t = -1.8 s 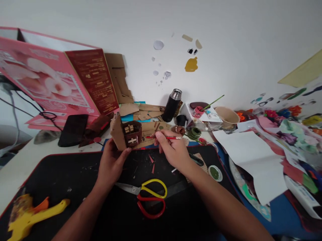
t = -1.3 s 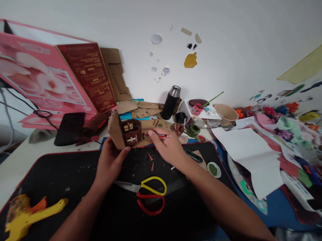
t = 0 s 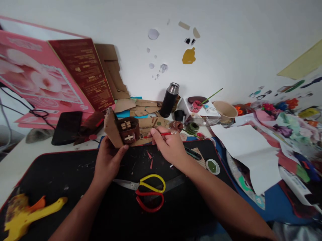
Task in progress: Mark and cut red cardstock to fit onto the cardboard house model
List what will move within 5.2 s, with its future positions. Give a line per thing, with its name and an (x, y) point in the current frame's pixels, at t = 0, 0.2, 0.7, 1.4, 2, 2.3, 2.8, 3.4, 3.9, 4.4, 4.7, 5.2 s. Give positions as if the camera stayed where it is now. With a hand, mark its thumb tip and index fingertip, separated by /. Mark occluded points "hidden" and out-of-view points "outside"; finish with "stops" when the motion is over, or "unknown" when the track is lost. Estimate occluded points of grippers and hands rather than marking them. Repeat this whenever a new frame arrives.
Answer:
cardboard house model: (123, 130) (124, 130) (124, 131) (124, 130) (124, 130) (125, 130) (125, 130) (124, 130) (112, 126) (118, 129) (126, 133) (125, 132)
red pencil: (163, 134) (162, 132) (159, 133) (163, 131) (160, 133) (162, 133) (165, 132) (163, 136) (162, 153) (158, 160) stops
printed cardboard strip: (144, 136) (145, 136) (144, 137) (145, 137) (145, 137) (146, 137) (145, 137) (145, 136) (139, 131) (144, 135) (148, 140) (147, 143)
left hand: (129, 143)/(119, 135) (130, 144)/(120, 136) (130, 144)/(121, 136) (130, 144)/(121, 136) (131, 145)/(121, 135) (131, 145)/(121, 136) (131, 145)/(121, 136) (130, 144)/(119, 136) (122, 140)/(115, 134) (125, 143)/(119, 135) (129, 147)/(123, 137) (129, 147)/(125, 136)
right hand: (151, 130)/(152, 141) (150, 127)/(154, 139) (147, 129)/(153, 141) (151, 127)/(154, 140) (149, 129)/(155, 140) (151, 130)/(153, 142) (152, 127)/(154, 139) (152, 131)/(153, 142) (155, 153)/(151, 154) (159, 150)/(156, 152) (159, 136)/(160, 150) (156, 141)/(162, 154)

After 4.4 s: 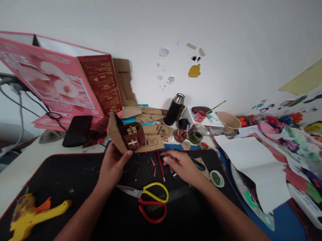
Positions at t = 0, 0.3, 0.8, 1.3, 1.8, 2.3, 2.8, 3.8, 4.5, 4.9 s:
cardboard house model: (127, 135) (134, 139) (134, 137) (118, 130) (136, 138) (142, 149) (153, 165) stops
printed cardboard strip: (150, 142) (154, 147) (153, 150) (168, 157) (163, 140) (164, 136) (157, 145) (154, 149) (155, 148) (154, 145)
left hand: (133, 149)/(126, 140) (136, 152)/(130, 142) (136, 152)/(132, 142) (121, 144)/(118, 137) (132, 146)/(134, 145) (135, 147)/(141, 153) (130, 143)/(126, 135) (146, 142)/(143, 141) (152, 151)/(144, 144) (153, 151)/(141, 143)
right hand: (164, 157)/(161, 159) (165, 143)/(165, 157) (162, 148)/(167, 162) (180, 154)/(182, 165) (176, 144)/(174, 157) (175, 141)/(172, 153) (172, 149)/(172, 161) (171, 147)/(172, 158) (171, 148)/(171, 158) (163, 152)/(165, 143)

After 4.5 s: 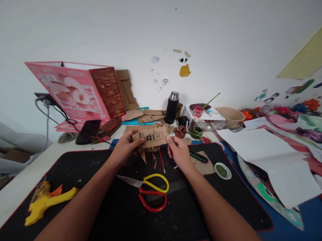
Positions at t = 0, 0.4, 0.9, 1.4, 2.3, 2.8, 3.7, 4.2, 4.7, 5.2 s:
printed cardboard strip: (151, 137) (151, 134) (154, 138) (122, 118) (128, 123) (129, 123) (147, 132) (147, 129) (151, 134) (154, 138)
clear plastic ruler: (175, 186) (175, 186) (175, 186) (175, 186) (175, 186) (180, 187) (156, 147) (159, 142) stops
left hand: (148, 137)/(142, 135) (149, 138)/(139, 134) (153, 144)/(147, 139) (120, 124)/(114, 125) (124, 127)/(119, 128) (126, 128)/(122, 128) (142, 135)/(139, 136) (144, 136)/(138, 135) (148, 141)/(143, 137) (149, 143)/(144, 144)
right hand: (166, 135)/(168, 147) (160, 141)/(163, 135) (158, 143)/(162, 136) (166, 137)/(165, 141) (179, 191)/(178, 180) (198, 187)/(199, 186) (159, 146)/(164, 152) (167, 141)/(169, 146) (173, 136)/(175, 140) (173, 136)/(175, 140)

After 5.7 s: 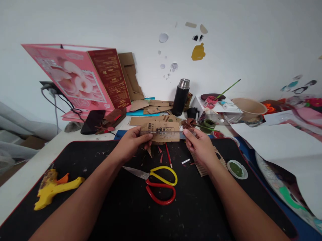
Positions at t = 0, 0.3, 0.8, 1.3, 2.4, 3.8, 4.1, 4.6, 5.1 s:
printed cardboard strip: (161, 131) (161, 131) (162, 131) (161, 130) (162, 131) (146, 122) stops
clear plastic ruler: (167, 135) (167, 135) (167, 135) (167, 135) (170, 134) (173, 128) stops
left hand: (155, 137)/(151, 136) (155, 136)/(152, 135) (156, 137)/(152, 134) (155, 136)/(151, 135) (158, 136)/(151, 136) (140, 124)/(137, 123) stops
right hand: (183, 129)/(184, 133) (183, 129)/(184, 133) (183, 128)/(184, 133) (183, 128)/(183, 134) (185, 127)/(185, 132) (196, 123)/(194, 129) (194, 124)/(193, 130) stops

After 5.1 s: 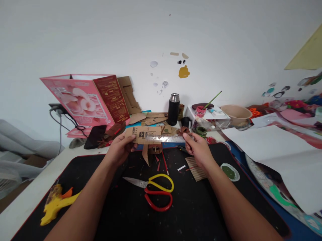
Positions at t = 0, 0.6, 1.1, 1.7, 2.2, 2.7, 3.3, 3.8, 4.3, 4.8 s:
printed cardboard strip: (143, 135) (144, 135) (144, 135) (144, 135) (124, 123) (126, 124) (136, 128) (137, 129) (145, 136) (148, 138)
clear plastic ruler: (166, 139) (166, 139) (166, 139) (166, 139) (164, 142) (159, 176) (160, 176) (160, 176) (160, 175) (160, 178)
left hand: (138, 136)/(136, 135) (138, 136)/(136, 135) (138, 136)/(136, 136) (138, 136)/(136, 136) (119, 130)/(116, 127) (120, 130)/(119, 126) (129, 132)/(129, 130) (131, 133)/(131, 131) (140, 137)/(138, 136) (143, 138)/(141, 137)
right hand: (182, 132)/(184, 138) (182, 133)/(184, 139) (182, 132)/(185, 139) (182, 132)/(184, 139) (180, 134)/(182, 141) (166, 151)/(177, 159) (168, 154)/(170, 157) (169, 155)/(171, 155) (170, 149)/(171, 150) (170, 150)/(171, 152)

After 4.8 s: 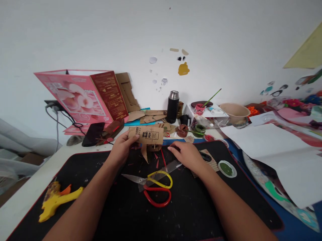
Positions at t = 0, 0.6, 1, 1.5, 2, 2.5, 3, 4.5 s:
printed cardboard strip: (147, 135) (143, 131) (141, 131) stops
clear plastic ruler: (159, 175) (163, 175) (187, 152) (197, 151) (188, 156) (184, 156) (182, 169) (175, 160)
left hand: (142, 136)/(140, 135) (136, 133)/(135, 132) (134, 132)/(133, 131) stops
right hand: (169, 147)/(170, 149) (171, 147)/(173, 153) (199, 141)/(199, 147) (204, 146)/(204, 153) (195, 156)/(198, 159) (192, 156)/(193, 158) (187, 168)/(188, 171) (162, 193)/(162, 185)

